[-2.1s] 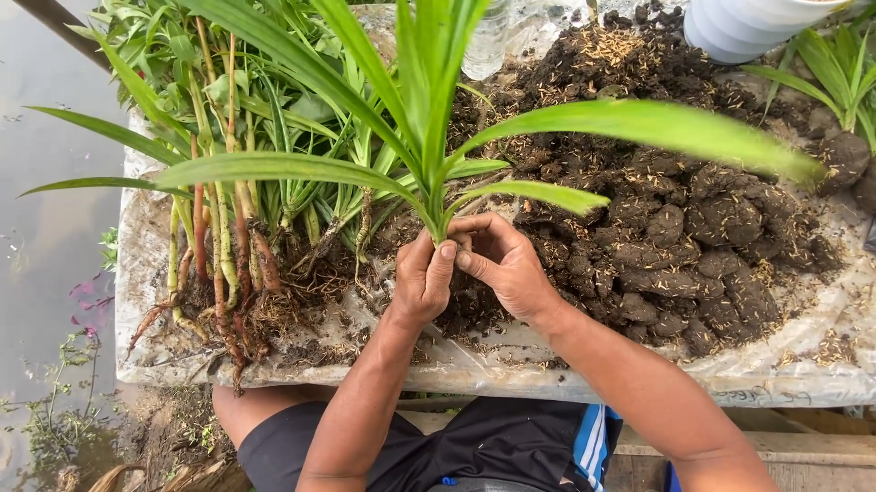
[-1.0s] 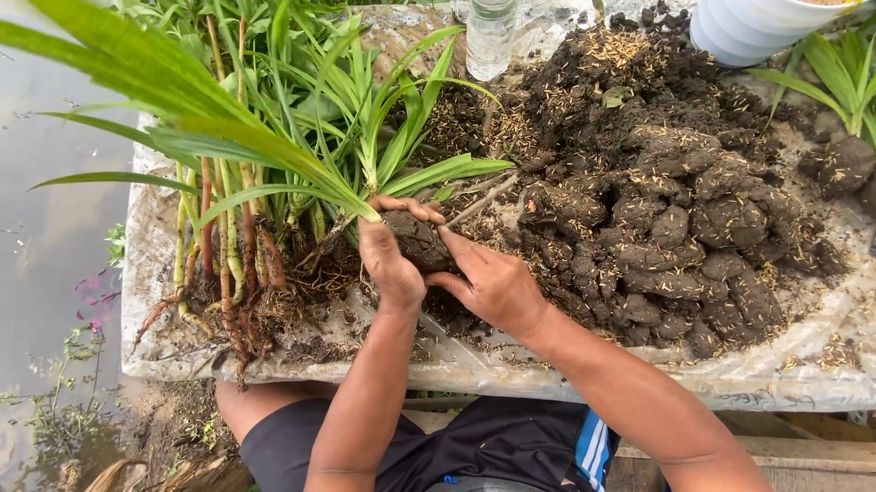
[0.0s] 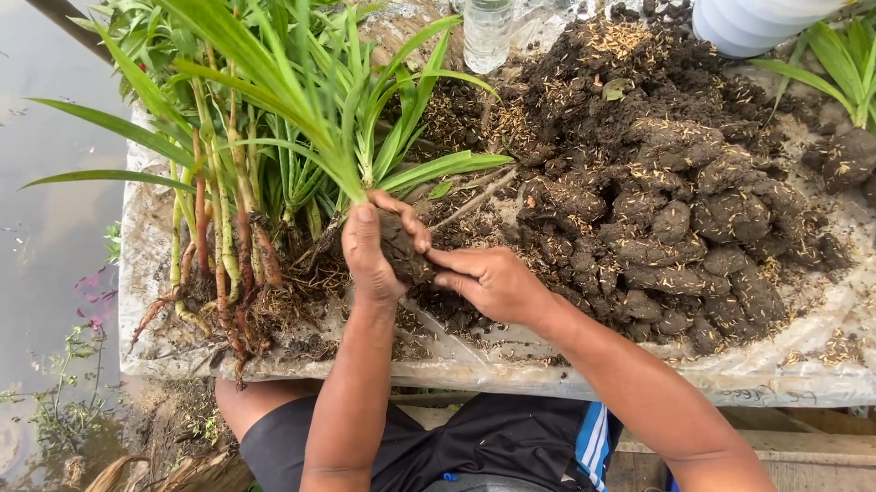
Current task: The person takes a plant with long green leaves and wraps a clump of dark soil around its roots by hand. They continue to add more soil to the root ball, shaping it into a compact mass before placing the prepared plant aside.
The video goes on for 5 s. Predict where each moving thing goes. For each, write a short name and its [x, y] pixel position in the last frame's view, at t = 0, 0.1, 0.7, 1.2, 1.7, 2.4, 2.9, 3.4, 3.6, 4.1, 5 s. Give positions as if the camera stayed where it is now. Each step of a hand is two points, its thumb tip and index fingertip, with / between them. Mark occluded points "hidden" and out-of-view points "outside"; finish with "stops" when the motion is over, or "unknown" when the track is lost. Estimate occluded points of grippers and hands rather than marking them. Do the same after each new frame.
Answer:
long-leaved green plant with soil root ball: [360, 200] [374, 201] [397, 211] [388, 215] [396, 210] [412, 215] [428, 201] [385, 209] [394, 204] [390, 202] [384, 202]
left hand: [366, 206]/[389, 206] [379, 209]/[402, 211] [410, 215]/[425, 217] [408, 215]/[416, 211] [407, 214]/[425, 216] [425, 220]/[442, 226] [415, 228]/[455, 187] [399, 214]/[419, 195] [375, 217]/[426, 196] [385, 209]/[424, 209] [370, 203]/[416, 208]
right hand: [439, 275]/[425, 254] [440, 275]/[431, 259] [436, 282]/[441, 266] [436, 257]/[444, 230] [448, 241]/[445, 244] [445, 253]/[454, 227] [475, 233]/[458, 195] [428, 274]/[445, 204] [426, 285]/[445, 203] [441, 279]/[438, 228] [436, 287]/[432, 231]

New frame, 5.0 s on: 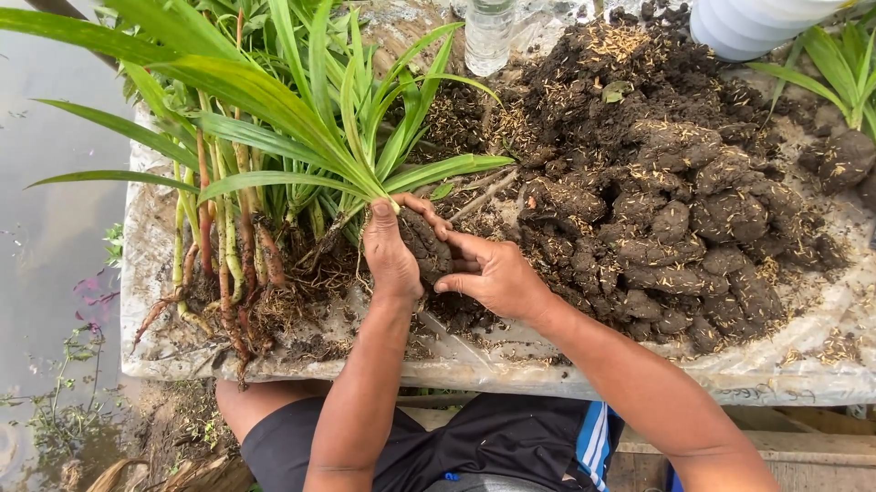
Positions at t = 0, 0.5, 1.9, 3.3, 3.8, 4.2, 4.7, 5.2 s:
long-leaved green plant with soil root ball: [386, 202] [404, 209] [435, 220] [441, 208] [444, 211] [443, 211] [437, 207] [435, 196]
left hand: [372, 203]/[418, 208] [394, 207]/[435, 219] [438, 230]/[467, 240] [406, 216]/[458, 186] [453, 217]/[462, 203] [453, 235]/[452, 213] [445, 224]/[458, 211] [468, 250]/[449, 191]
right hand: [437, 287]/[433, 232] [442, 282]/[444, 246] [444, 270]/[460, 248] [457, 271]/[440, 215] [441, 275]/[441, 218] [450, 267]/[444, 248] [446, 266]/[445, 207] [465, 269]/[452, 206]

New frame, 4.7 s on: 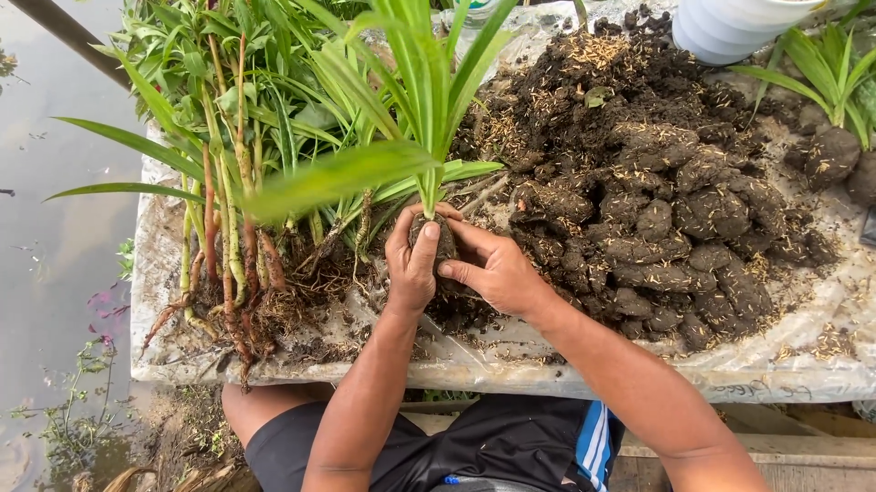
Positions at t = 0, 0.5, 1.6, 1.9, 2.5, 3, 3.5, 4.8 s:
long-leaved green plant with soil root ball: [428, 210] [427, 200] [380, 205] [388, 205] [386, 204] [385, 204] [387, 197] [398, 197]
small clump of dark soil: hidden hidden hidden hidden [638, 299] [429, 246] hidden hidden
left hand: [436, 226]/[450, 214] [458, 251]/[440, 195] [415, 223]/[402, 204] [420, 224]/[412, 208] [410, 218]/[409, 202] [402, 215]/[407, 200] [461, 243]/[400, 182] [453, 241]/[415, 188]
right hand: [439, 267]/[437, 211] [456, 270]/[444, 210] [615, 246]/[622, 222] [667, 326]/[675, 302] [625, 310]/[645, 283] [427, 261]/[431, 225] [444, 254]/[440, 228] [435, 272]/[441, 223]

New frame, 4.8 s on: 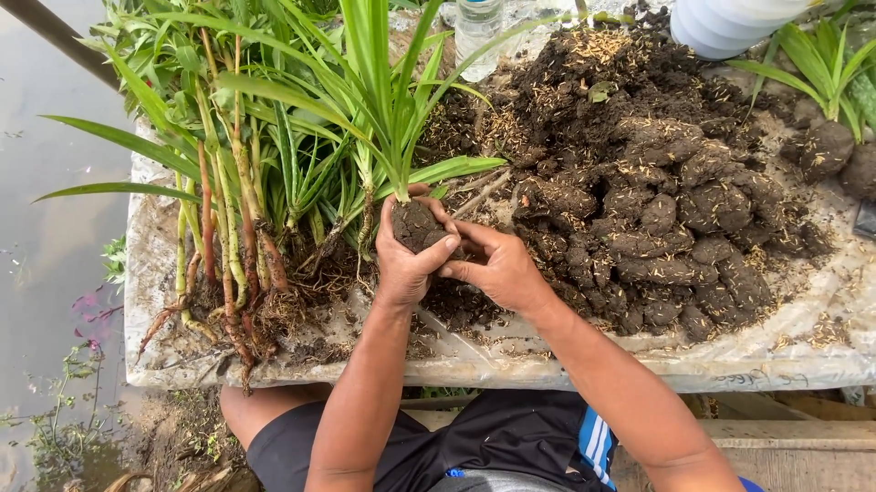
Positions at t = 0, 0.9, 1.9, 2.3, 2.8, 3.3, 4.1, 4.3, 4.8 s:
long-leaved green plant with soil root ball: [402, 194] [397, 198] [386, 198] [384, 201] [393, 203] [398, 207] [416, 216] [411, 214] [425, 216]
left hand: [459, 237]/[419, 185] [441, 220]/[415, 190] [433, 217]/[406, 195] [433, 216]/[405, 198] [435, 224]/[412, 203] [415, 224]/[425, 209] [433, 228]/[445, 224] [427, 227]/[439, 226] [448, 228]/[454, 221]
right hand: [441, 269]/[445, 220] [443, 266]/[451, 215] [432, 262]/[435, 226] [438, 263]/[440, 225] [446, 264]/[447, 246] [445, 242]/[443, 223] [447, 245]/[438, 229] [439, 253]/[433, 234] [441, 257]/[438, 232]

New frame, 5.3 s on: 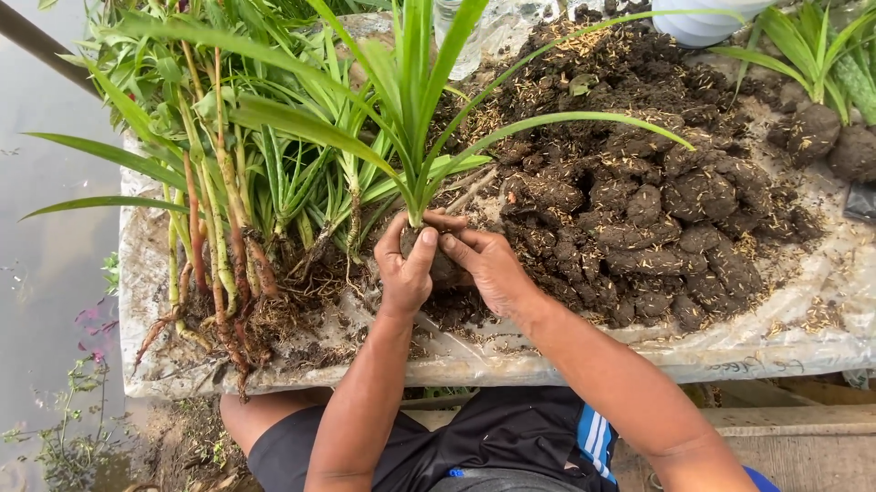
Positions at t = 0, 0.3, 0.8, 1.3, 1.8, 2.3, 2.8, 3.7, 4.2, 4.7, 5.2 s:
long-leaved green plant with soil root ball: [416, 219] [385, 210] [407, 212] [448, 222] [462, 218] [450, 236] [471, 243] [477, 239] [471, 232] [373, 211] [365, 216]
left hand: [435, 227]/[443, 215] [395, 222]/[408, 216] [406, 234]/[434, 208] [471, 243]/[479, 209] [460, 238]/[484, 195] [476, 247]/[492, 221] [479, 254]/[496, 218] [486, 251]/[509, 236] [501, 246]/[500, 228] [403, 207]/[401, 199] [391, 202]/[398, 208]
right hand: [438, 237]/[429, 230] [425, 290]/[419, 237] [456, 238]/[435, 203] [491, 220]/[444, 227] [492, 211]/[443, 220] [485, 238]/[446, 245] [507, 233]/[458, 251] [508, 233]/[467, 247] [503, 220]/[463, 239] [435, 257]/[432, 205] [426, 264]/[427, 211]

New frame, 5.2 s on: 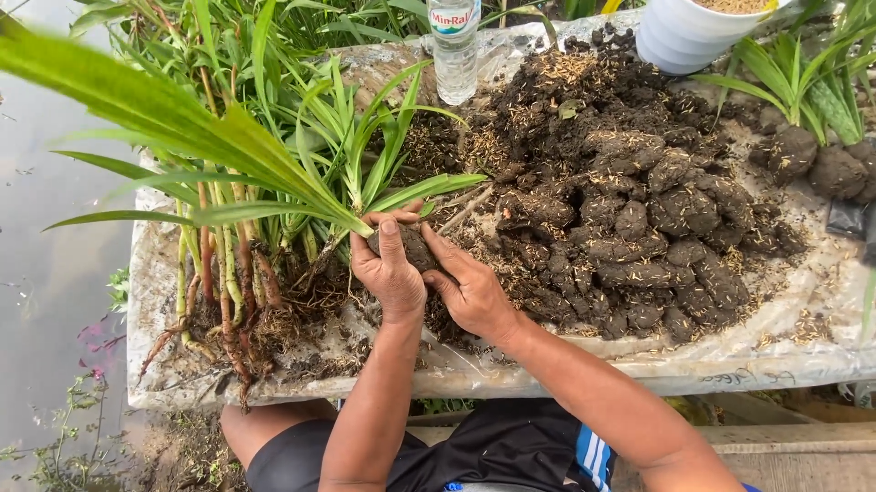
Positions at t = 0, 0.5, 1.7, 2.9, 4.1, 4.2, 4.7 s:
long-leaved green plant with soil root ball: [365, 230] [369, 239] [367, 241] [398, 225] [390, 227] stops
left hand: [390, 216]/[397, 222] [392, 227]/[396, 229] [391, 227]/[393, 227] [416, 226]/[428, 220] [413, 223]/[420, 227] stops
right hand: [423, 276]/[425, 225] [422, 280]/[423, 232] [421, 273]/[417, 241] [431, 267]/[431, 220] [425, 270]/[426, 238] stops

